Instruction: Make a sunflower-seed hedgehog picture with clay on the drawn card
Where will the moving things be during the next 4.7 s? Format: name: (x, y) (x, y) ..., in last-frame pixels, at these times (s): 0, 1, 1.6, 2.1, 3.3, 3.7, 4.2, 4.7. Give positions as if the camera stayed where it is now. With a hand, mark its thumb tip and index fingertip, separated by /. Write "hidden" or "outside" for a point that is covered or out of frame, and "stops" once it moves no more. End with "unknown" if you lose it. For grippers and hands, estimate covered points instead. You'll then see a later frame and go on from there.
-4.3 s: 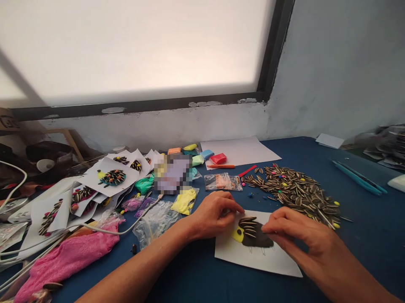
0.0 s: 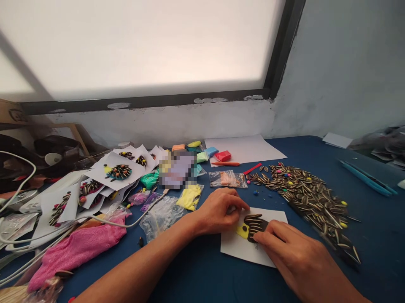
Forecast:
striped sunflower seed: hidden hidden hidden (274, 214) (260, 219) (259, 219) stops
right hand: (268, 237)/(255, 244) (262, 183)/(258, 186) (272, 188)/(267, 193) (274, 210)/(271, 222) (270, 217)/(261, 224) (268, 217)/(259, 225) (269, 217)/(260, 226) (281, 189)/(274, 194)

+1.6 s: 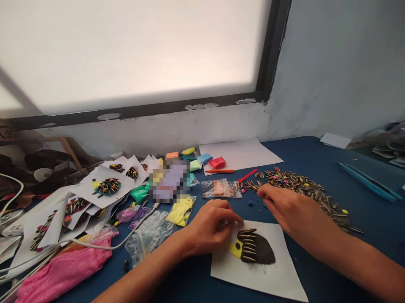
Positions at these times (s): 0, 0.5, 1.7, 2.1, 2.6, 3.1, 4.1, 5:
striped sunflower seed: hidden (268, 229) (254, 234) (253, 234) stops
striped sunflower seed: hidden hidden hidden hidden hidden hidden (262, 209) (258, 237)
left hand: (227, 226)/(245, 226) (229, 227)/(246, 226) (225, 226)/(251, 228) stops
right hand: (266, 199)/(261, 204) (267, 225)/(265, 237) (264, 232)/(255, 240) (262, 232)/(254, 240) (263, 231)/(255, 241) (275, 200)/(270, 204) (267, 206)/(262, 211) (268, 236)/(261, 245)

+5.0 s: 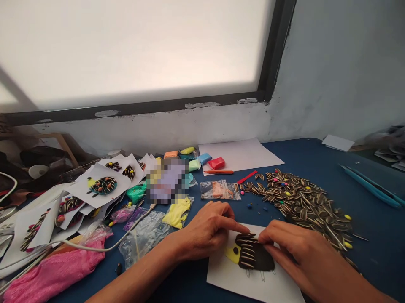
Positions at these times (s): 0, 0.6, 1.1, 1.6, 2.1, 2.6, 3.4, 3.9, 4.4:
striped sunflower seed: (257, 241) (253, 237) (249, 236) (246, 236) (246, 236) (251, 236) stops
striped sunflower seed: hidden hidden hidden hidden hidden hidden hidden (285, 208) (277, 218)
left hand: (220, 227)/(250, 234) (221, 227)/(251, 236) (219, 230)/(243, 237) (218, 232)/(242, 240) (218, 231)/(241, 241) (219, 232)/(247, 231) (218, 231)/(251, 234) stops
right hand: (267, 241)/(260, 250) (263, 239)/(261, 252) (271, 242)/(247, 240) (272, 244)/(243, 240) (271, 243)/(244, 241) (281, 221)/(273, 226) (270, 199)/(268, 204) (275, 204)/(275, 210) (268, 240)/(266, 241)

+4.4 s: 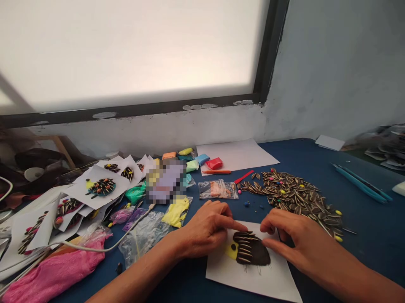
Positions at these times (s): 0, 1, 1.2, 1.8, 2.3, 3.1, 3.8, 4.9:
striped sunflower seed: (273, 215) (256, 238) (256, 239) (262, 223) (264, 244) (255, 242) stops
right hand: (264, 237)/(262, 238) (259, 236)/(264, 250) (260, 235)/(264, 249) (272, 221)/(262, 231) (269, 239)/(266, 251) (264, 242)/(257, 250) (262, 237)/(258, 249) (291, 210)/(278, 208)

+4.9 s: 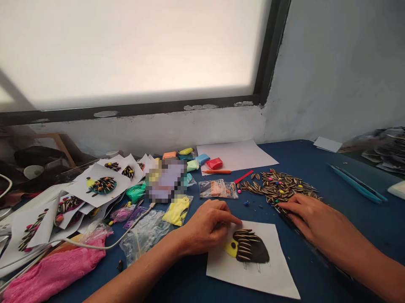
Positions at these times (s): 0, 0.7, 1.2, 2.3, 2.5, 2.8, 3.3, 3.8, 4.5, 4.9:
striped sunflower seed: (277, 205) (266, 237) (256, 245) stops
right hand: (290, 209)/(277, 207) (271, 233)/(263, 239) (265, 242)/(260, 255) (260, 241)/(259, 255) (261, 243)/(259, 256) (287, 210)/(280, 214) (288, 205)/(282, 206) (282, 203)/(283, 207) stops

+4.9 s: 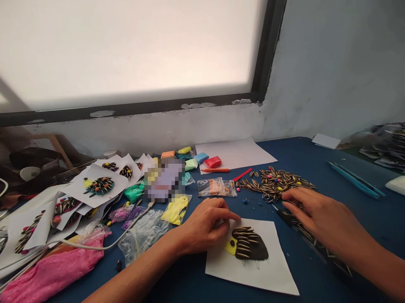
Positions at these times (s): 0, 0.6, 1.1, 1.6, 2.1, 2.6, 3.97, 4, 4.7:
striped sunflower seed: (280, 199) (272, 199) (262, 226) (263, 229) (265, 221) (265, 222) (257, 233) (257, 233) (254, 232)
left hand: (225, 223)/(242, 223) (225, 223)/(243, 223) (225, 221)/(243, 221) (221, 220)/(241, 217) (232, 230)/(251, 225) (240, 230)/(252, 227) (243, 232)/(253, 231) stops
right hand: (284, 199)/(283, 203) (279, 201)/(271, 200) (266, 222)/(261, 231) (271, 228)/(262, 234) (272, 220)/(264, 226) (269, 220)/(265, 227) (264, 230)/(257, 239) (264, 230)/(257, 239) (265, 233)/(259, 243)

